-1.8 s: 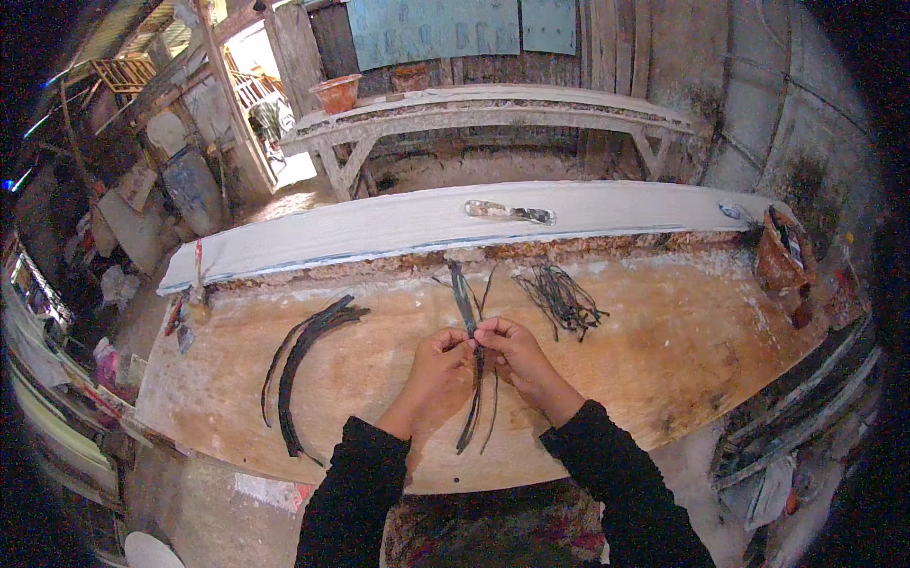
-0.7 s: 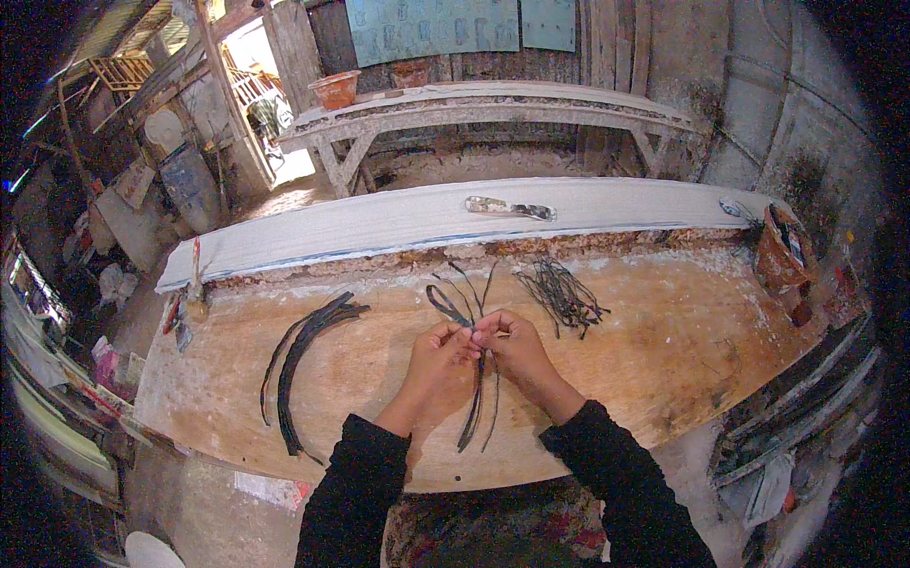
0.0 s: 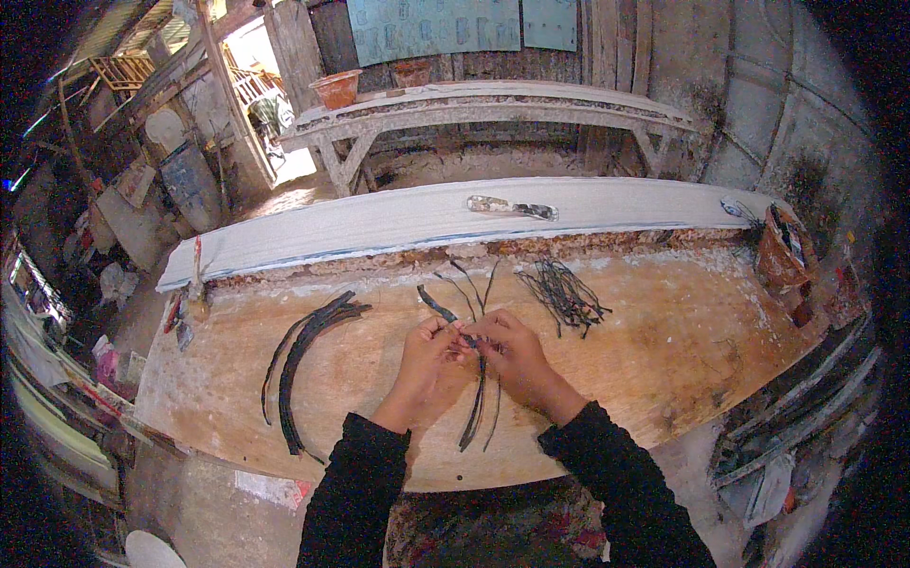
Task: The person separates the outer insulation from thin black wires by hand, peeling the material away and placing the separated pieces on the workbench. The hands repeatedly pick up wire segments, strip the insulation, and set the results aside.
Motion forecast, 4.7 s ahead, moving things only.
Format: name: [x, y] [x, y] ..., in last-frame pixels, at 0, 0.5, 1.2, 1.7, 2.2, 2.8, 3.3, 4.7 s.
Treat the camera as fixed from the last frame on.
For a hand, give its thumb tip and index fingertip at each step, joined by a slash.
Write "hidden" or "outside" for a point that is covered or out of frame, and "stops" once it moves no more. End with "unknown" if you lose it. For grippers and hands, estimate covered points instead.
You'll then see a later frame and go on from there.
black rubber strip: [445, 312] [442, 308] [434, 308] [434, 308] [451, 298] [483, 312] [502, 307] [476, 335]
left hand: [457, 323]/[458, 332] [462, 324]/[463, 330] [458, 323]/[459, 327] [467, 332]/[462, 332] [462, 332]/[452, 335] [458, 333]/[450, 331] [472, 338]/[472, 325] [469, 337]/[456, 329]
right hand: [482, 344]/[473, 332] [481, 335]/[482, 334] [478, 335]/[476, 330] [481, 337]/[468, 342] [475, 341]/[474, 340] [475, 363]/[465, 348] [483, 347]/[476, 333] [478, 334]/[479, 335]

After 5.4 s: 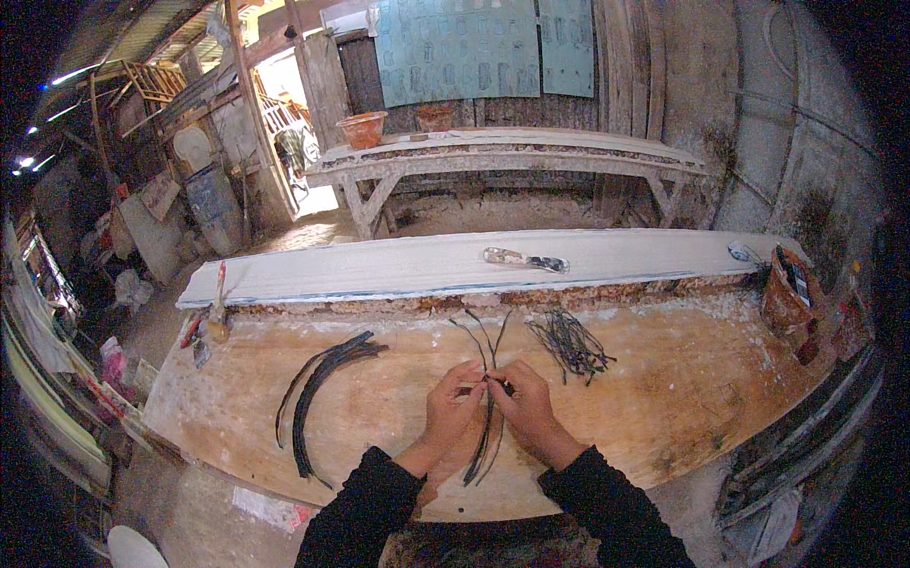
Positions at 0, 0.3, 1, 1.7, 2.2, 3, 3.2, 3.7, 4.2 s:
black rubber strip: [498, 383] [495, 383] [499, 382] [510, 423] [512, 415] [516, 418] [510, 424] [502, 426] [501, 442]
left hand: [483, 388]/[477, 365] [481, 388]/[472, 361] [484, 388]/[464, 365] [480, 381]/[479, 376] [482, 385]/[480, 374] [478, 384]/[481, 382] [477, 379]/[477, 380] [475, 380]/[482, 378] [471, 383]/[472, 382]
right hand: [492, 385]/[492, 375] [489, 387]/[492, 381] [490, 387]/[494, 389] [490, 381]/[487, 380] [490, 380]/[487, 377] [484, 387]/[487, 385] [484, 386]/[491, 383] [481, 381]/[492, 380] [477, 403]/[487, 399]

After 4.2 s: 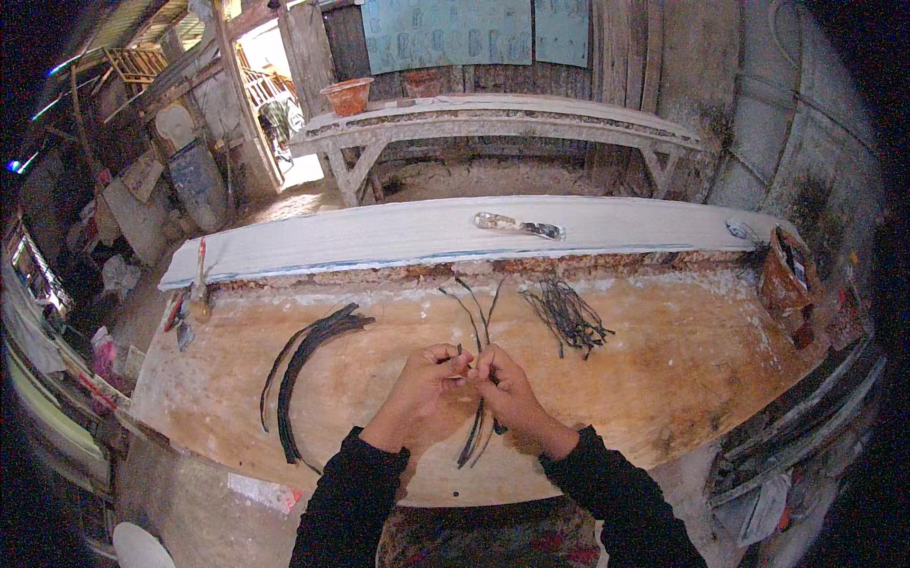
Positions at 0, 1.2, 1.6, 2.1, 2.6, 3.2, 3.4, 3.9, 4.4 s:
black rubber strip: [496, 420] [485, 342] [464, 346] [451, 347] [451, 350] [510, 356] [502, 352] [434, 361] [459, 348]
left hand: [463, 357]/[464, 356] [467, 352]/[469, 339] [440, 339]/[440, 336] [438, 336]/[439, 341] [434, 332]/[432, 333] [497, 399]/[489, 395] [485, 378]/[478, 376] [424, 328]/[421, 329] [444, 340]/[441, 341]
right hand: [471, 378]/[481, 375] [505, 330]/[497, 336] [492, 339]/[473, 342] [484, 353]/[455, 349] [470, 378]/[460, 366] [517, 329]/[523, 317] [517, 327]/[520, 320] [457, 392]/[453, 386] [480, 358]/[488, 357]

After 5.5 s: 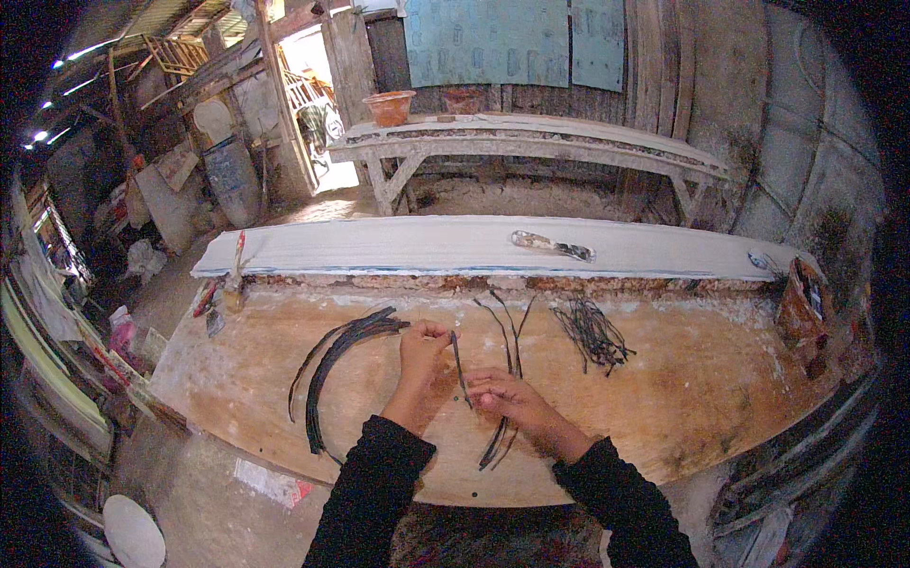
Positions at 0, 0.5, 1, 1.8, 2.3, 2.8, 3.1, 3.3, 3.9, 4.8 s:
black rubber strip: [459, 368] [489, 356] [544, 364] [463, 363] [484, 355] [544, 370] [535, 349] [509, 342] [470, 373] [536, 363]
left hand: [450, 334]/[446, 337] [480, 344]/[476, 346] [534, 402]/[526, 399] [453, 335]/[450, 336] [473, 344]/[468, 343] [538, 404]/[532, 400] [514, 372]/[505, 370] [481, 344]/[473, 344] [462, 333]/[455, 335] [520, 392]/[515, 388]
right hand: [480, 401]/[473, 396] [515, 368]/[522, 366] [545, 337]/[546, 334] [482, 401]/[479, 396] [509, 369]/[517, 369] [550, 334]/[555, 336] [555, 332]/[559, 331] [541, 342]/[548, 341] [480, 407]/[476, 398] [548, 333]/[550, 330]

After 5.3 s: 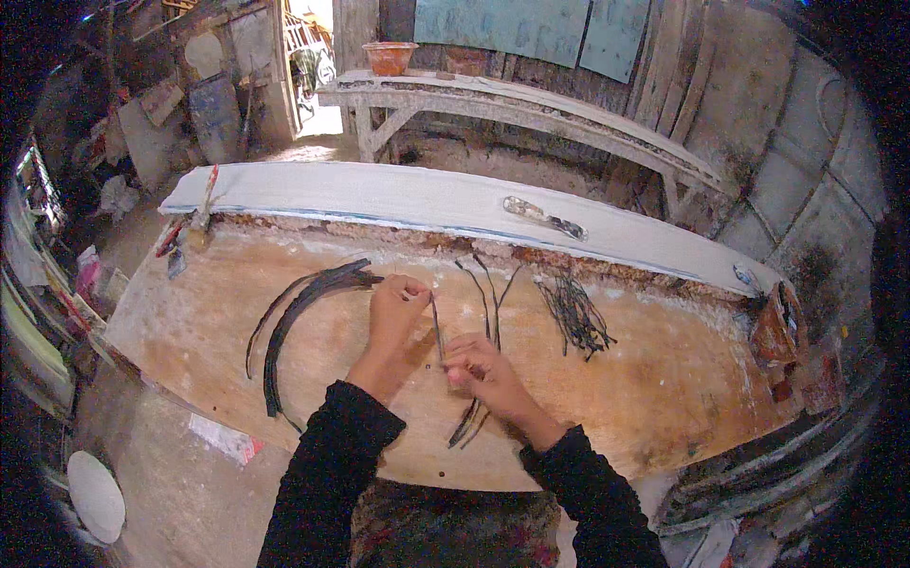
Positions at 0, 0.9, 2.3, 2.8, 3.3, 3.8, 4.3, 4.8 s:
black rubber strip: [438, 332] [520, 349] [465, 335] [515, 346] [476, 310] [439, 325] [456, 312] [570, 305]
black rubber strip: [488, 331] [488, 331] [488, 331] [488, 331] [488, 331] [488, 331] [488, 331] [504, 353]
left hand: [429, 294]/[423, 294] [503, 384]/[499, 380] [455, 316]/[454, 313] [504, 376]/[505, 374] [455, 312]/[450, 308] [421, 290]/[421, 296] [426, 290]/[427, 294] [487, 372]/[468, 364]
right hand: [454, 371]/[450, 370] [523, 313]/[531, 315] [465, 363]/[475, 362] [519, 311]/[526, 307] [506, 320]/[510, 321] [456, 357]/[467, 359] [488, 339]/[496, 342] [572, 306]/[580, 305]

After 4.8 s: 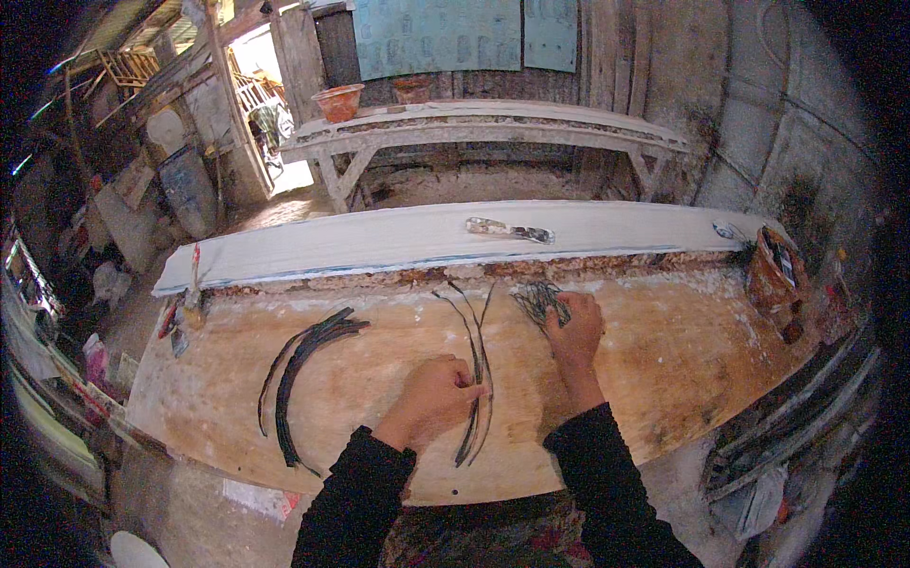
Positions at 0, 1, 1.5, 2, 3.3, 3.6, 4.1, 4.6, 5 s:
black rubber strip: [476, 372] [464, 341] [490, 316] [473, 279] [497, 323] [503, 329] stops
left hand: [481, 390]/[462, 385] [421, 337]/[421, 330] [419, 338]/[420, 331] [452, 350]/[454, 351] [469, 367]/[472, 368] [469, 356]/[476, 358] [467, 357]/[473, 359] [467, 363]/[470, 368] [470, 365]/[470, 370]
right hand: [551, 308]/[558, 305] [480, 358]/[486, 357] [551, 315]/[540, 322] [510, 328]/[508, 326] [480, 355]/[488, 356] [481, 353]/[484, 349] stops

